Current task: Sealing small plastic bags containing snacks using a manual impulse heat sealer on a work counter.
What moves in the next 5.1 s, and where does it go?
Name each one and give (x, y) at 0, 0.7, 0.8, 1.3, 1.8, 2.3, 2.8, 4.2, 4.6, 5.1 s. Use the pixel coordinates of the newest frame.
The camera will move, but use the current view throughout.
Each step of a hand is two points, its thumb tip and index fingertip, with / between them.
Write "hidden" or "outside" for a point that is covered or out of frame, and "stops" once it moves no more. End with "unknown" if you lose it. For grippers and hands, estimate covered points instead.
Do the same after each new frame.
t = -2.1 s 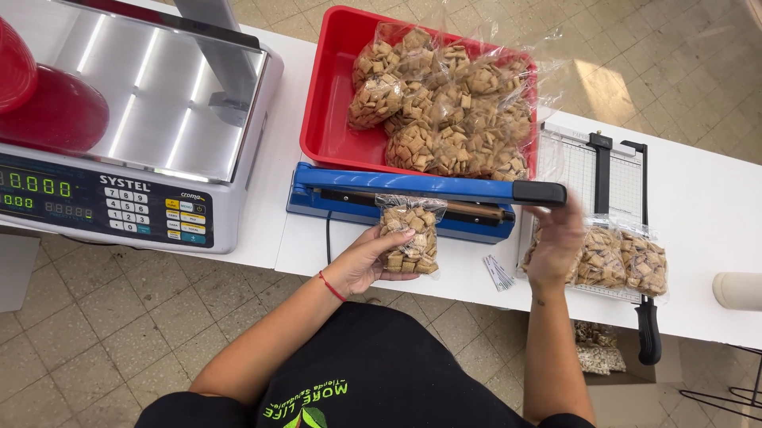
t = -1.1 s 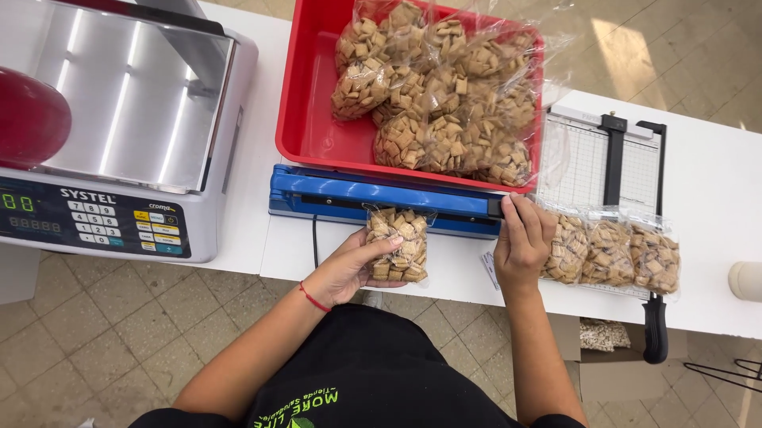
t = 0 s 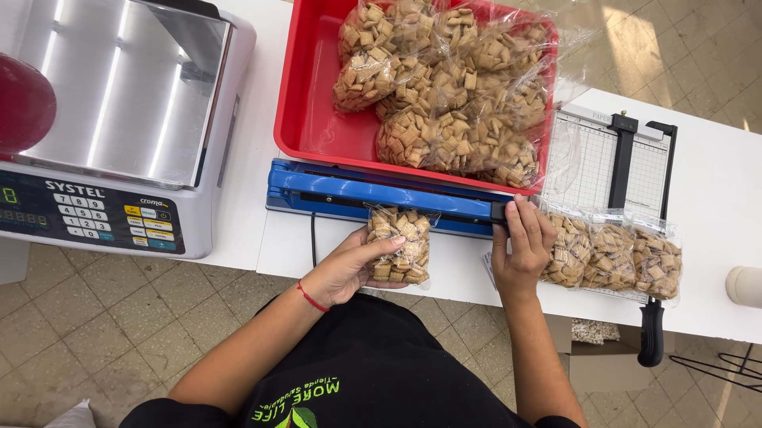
blue heat sealer arm with black handle: (406, 199) (424, 193) stops
left hand: (404, 242)/(403, 229) (405, 242)/(404, 231) (405, 243)/(404, 231) (402, 241)/(403, 231) (399, 240)/(404, 230) (400, 241)/(405, 231) (400, 241)/(404, 230) (398, 239)/(402, 232) (394, 238)/(400, 232) (398, 270)/(402, 232)
right hand: (495, 223)/(508, 203) (497, 283)/(518, 234) (462, 280)/(472, 218) (442, 280)/(434, 206) (430, 267)/(401, 202) (398, 260)/(368, 203) (384, 258)/(355, 203) (437, 201)/(437, 208) (430, 198)/(434, 203) (452, 237)/(456, 216)

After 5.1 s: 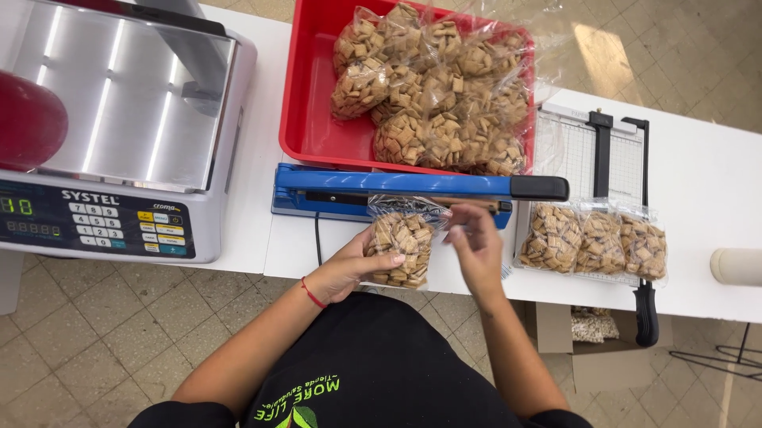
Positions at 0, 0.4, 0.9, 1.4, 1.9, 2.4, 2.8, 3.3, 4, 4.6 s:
clear bag of square snacks: (401, 244) (420, 250) (431, 251) (426, 238) (421, 237) (405, 245) (400, 253) (399, 257) (398, 248) (396, 244)
small white paper label: hidden hidden (497, 261) (497, 258) (487, 259) hidden hidden hidden (415, 233) (411, 229)
left hand: (403, 258)/(403, 226) (429, 261)/(435, 229) (423, 236)/(427, 237) (412, 224)/(420, 223) (409, 218)/(417, 227) (405, 233)/(404, 235) (401, 240)/(406, 240) (399, 249)/(406, 239) (377, 228)/(379, 242) (375, 226)/(379, 224)
right hand: (452, 225)/(454, 206) (406, 275)/(433, 240) (501, 273)/(504, 273) (497, 268)/(499, 273) (490, 270)/(492, 268) (441, 229)/(444, 232) (435, 253)/(417, 241) (418, 251)/(410, 249) (444, 236)/(440, 228) (443, 233)/(444, 229)

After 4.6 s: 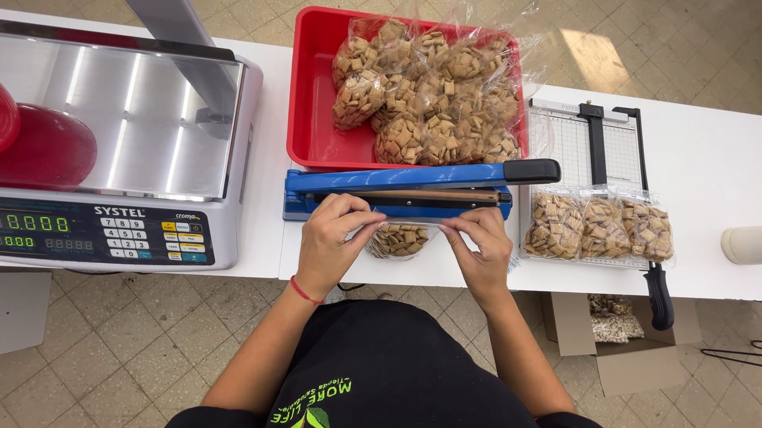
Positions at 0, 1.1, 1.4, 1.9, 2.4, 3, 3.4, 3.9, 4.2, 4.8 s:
blue heat sealer arm with black handle: (424, 177) (424, 177) (424, 177) (406, 187) (405, 189) (404, 188) (404, 187) (403, 185) (417, 174) (417, 174)
small white paper label: (412, 221) (404, 202) (405, 202) (405, 203) (404, 206) (404, 204) (404, 203) (403, 203) (402, 202) (399, 199)
left hand: (378, 220)/(382, 217) (391, 199)/(407, 219) (392, 200)/(409, 217) (392, 202)/(408, 218) (402, 207)/(411, 225) (412, 217)/(396, 227) (410, 216)/(396, 225) (411, 217)/(396, 226) (403, 222)/(412, 224) (398, 197)/(416, 217)
right hand: (443, 223)/(444, 220) (433, 192)/(437, 199) (516, 192)/(515, 180) (501, 165)/(504, 179) (493, 175)/(492, 190) (492, 177)/(489, 190) (493, 178)/(490, 190) (494, 173)/(491, 186) (585, 194)/(586, 165) (418, 255)/(421, 197)

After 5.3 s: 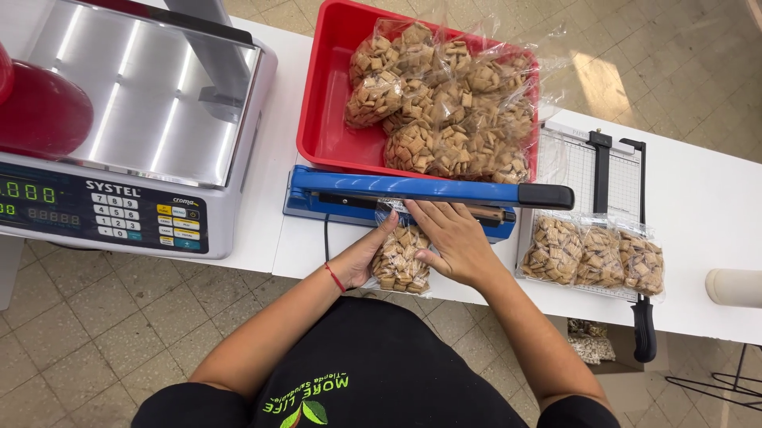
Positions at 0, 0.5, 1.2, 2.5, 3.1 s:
clear bag of square snacks: (402, 251) (403, 250) (405, 249) (610, 251) (604, 243)
small white paper label: (398, 206) (392, 204) (414, 210) (634, 221) hidden
left hand: (402, 207)/(421, 231) (402, 204)/(421, 228) (411, 220)/(421, 235) (499, 314)/(506, 304) (465, 300)/(472, 287)
right hand: (412, 257)/(409, 203) (413, 253)/(404, 202) (452, 204)/(452, 207) (613, 257)/(639, 252) (611, 245)/(627, 228)

